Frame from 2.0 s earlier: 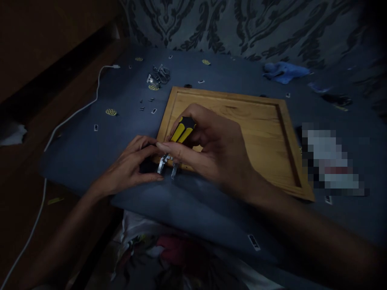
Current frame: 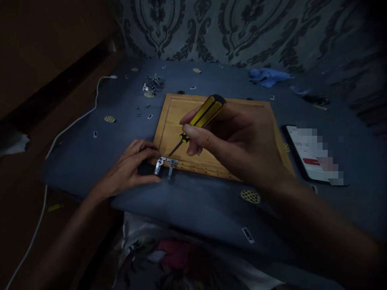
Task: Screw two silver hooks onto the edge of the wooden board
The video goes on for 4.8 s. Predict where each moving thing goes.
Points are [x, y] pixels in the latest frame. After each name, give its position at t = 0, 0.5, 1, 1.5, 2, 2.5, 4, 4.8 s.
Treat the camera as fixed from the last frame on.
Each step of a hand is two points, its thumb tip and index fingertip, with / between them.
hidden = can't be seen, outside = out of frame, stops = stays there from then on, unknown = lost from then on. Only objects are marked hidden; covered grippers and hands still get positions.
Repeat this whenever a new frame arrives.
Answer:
yellow and black screwdriver: [195, 123] [221, 140] [224, 146] [225, 147] [231, 145] [215, 142] [192, 143] [188, 144]
left hand: [164, 180]/[161, 157] [161, 176]/[159, 149] [137, 116]/[135, 116] [133, 114]/[132, 116] [177, 193]/[177, 158] [176, 183]/[175, 158] [175, 182]/[173, 163] [175, 182]/[175, 162]
right hand: [177, 128]/[183, 127] [211, 139]/[210, 138] [219, 143]/[214, 143] [223, 142]/[216, 144] [228, 138]/[220, 143] [208, 143]/[201, 142] [174, 150]/[183, 146] [171, 153]/[176, 153]

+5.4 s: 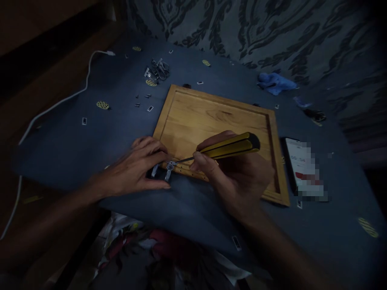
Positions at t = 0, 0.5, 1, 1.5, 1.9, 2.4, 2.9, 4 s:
yellow and black screwdriver: [213, 150] [206, 150] [186, 140] [212, 146] [209, 149] [198, 152] [195, 152] [201, 154]
right hand: [188, 153]/[197, 155] [185, 152]/[193, 158] [169, 154]/[172, 147] [184, 147]/[200, 155] [184, 154]/[200, 161] [179, 156]/[191, 164] [178, 158]/[181, 152] [176, 156]/[192, 157]

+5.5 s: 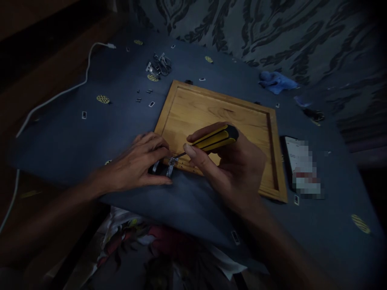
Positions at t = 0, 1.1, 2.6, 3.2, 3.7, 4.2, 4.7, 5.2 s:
yellow and black screwdriver: [203, 144] [216, 148] [223, 143] [207, 148] [201, 137] [208, 141] [220, 152] [209, 154]
right hand: [180, 146]/[191, 142] [191, 148]/[199, 154] [198, 142]/[205, 153] [185, 148]/[197, 158] [179, 144]/[184, 137] [189, 137]/[197, 151] [189, 151]/[198, 160] [181, 152]/[194, 166]

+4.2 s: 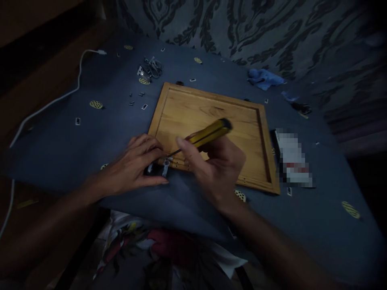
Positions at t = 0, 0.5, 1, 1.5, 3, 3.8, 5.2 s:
yellow and black screwdriver: [197, 139] [208, 150] [199, 152] [196, 150] [200, 142] [195, 145] [207, 149]
right hand: [178, 137]/[188, 150] [180, 151]/[189, 159] [172, 152]/[185, 165] [174, 154]/[176, 144] [181, 144]/[189, 148] [173, 150]/[187, 152] [185, 151]/[190, 153]

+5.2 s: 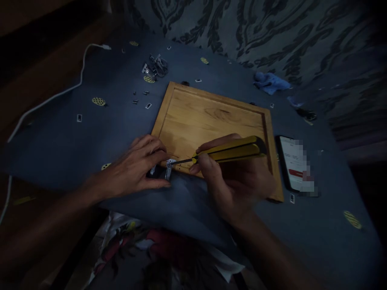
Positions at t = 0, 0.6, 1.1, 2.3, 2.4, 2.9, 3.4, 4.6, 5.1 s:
yellow and black screwdriver: [216, 154] [205, 158] [201, 152] [223, 136] [221, 138] [214, 150] [217, 162] [215, 165] [214, 161]
left hand: [172, 184]/[173, 161] [172, 184]/[173, 162] [172, 183]/[171, 163] [167, 178]/[165, 155] [168, 177]/[165, 155] [168, 179]/[168, 157] [162, 182]/[171, 163] [169, 179]/[168, 158] [170, 179]/[168, 160]
right hand: [192, 155]/[197, 157] [180, 158]/[191, 163] [180, 160]/[186, 150] [218, 136]/[215, 129] [215, 139]/[214, 132] [210, 144]/[208, 150] [214, 160]/[211, 158] [211, 166]/[206, 154] [202, 165]/[201, 152]

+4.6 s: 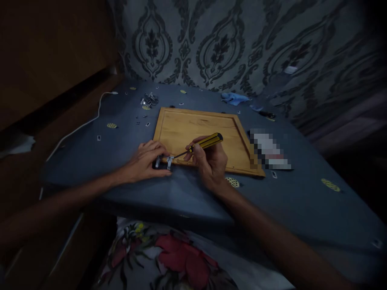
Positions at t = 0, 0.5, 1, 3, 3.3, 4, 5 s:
yellow and black screwdriver: [198, 146] [195, 140] [194, 139] [188, 135] [189, 136] [191, 137] hidden
right hand: [194, 145]/[192, 142] [187, 141]/[187, 139] [187, 140]/[187, 139] [175, 145]/[177, 138] unknown

